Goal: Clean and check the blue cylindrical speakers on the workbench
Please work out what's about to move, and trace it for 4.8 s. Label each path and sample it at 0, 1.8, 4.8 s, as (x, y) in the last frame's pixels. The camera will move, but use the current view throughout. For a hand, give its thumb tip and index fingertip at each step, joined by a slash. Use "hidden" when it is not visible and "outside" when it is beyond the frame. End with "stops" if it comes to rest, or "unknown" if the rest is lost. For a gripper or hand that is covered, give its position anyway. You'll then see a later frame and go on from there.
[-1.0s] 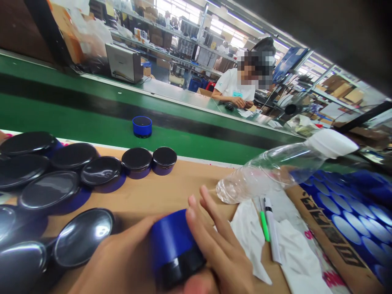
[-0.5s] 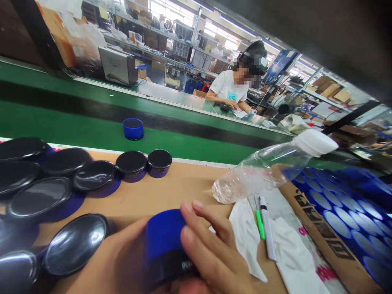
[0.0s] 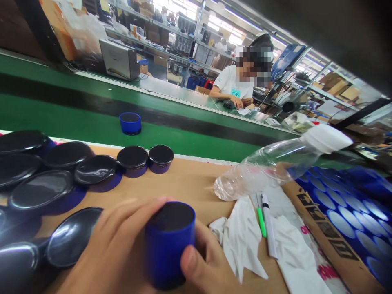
left hand: (156, 245)/(163, 204) (148, 243)/(169, 210) unknown
right hand: (178, 260)/(158, 202) outside/(166, 194) (157, 285)/(158, 206)

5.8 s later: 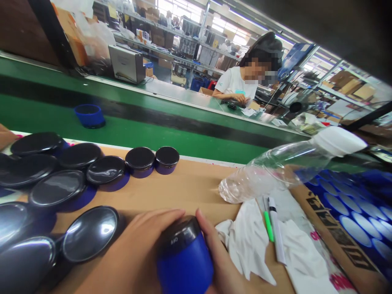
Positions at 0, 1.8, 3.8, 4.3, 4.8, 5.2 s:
blue cylindrical speaker with black base: (184, 256) (185, 262) (186, 238) (183, 244) (185, 254) (177, 251)
left hand: (174, 256)/(186, 219) (151, 230)/(172, 205) unknown
right hand: (189, 204)/(154, 237) (201, 211)/(151, 233) (192, 225)/(169, 222) (191, 212)/(151, 230) (197, 221)/(169, 226) (192, 237)/(164, 203)

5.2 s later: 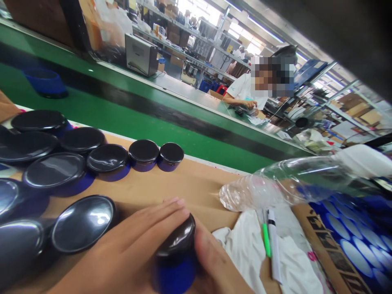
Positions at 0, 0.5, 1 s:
left hand: (177, 257)/(184, 215) (177, 269)/(184, 212) (175, 253)/(189, 234)
right hand: (196, 244)/(164, 201) outside/(166, 196) outside/(173, 198)

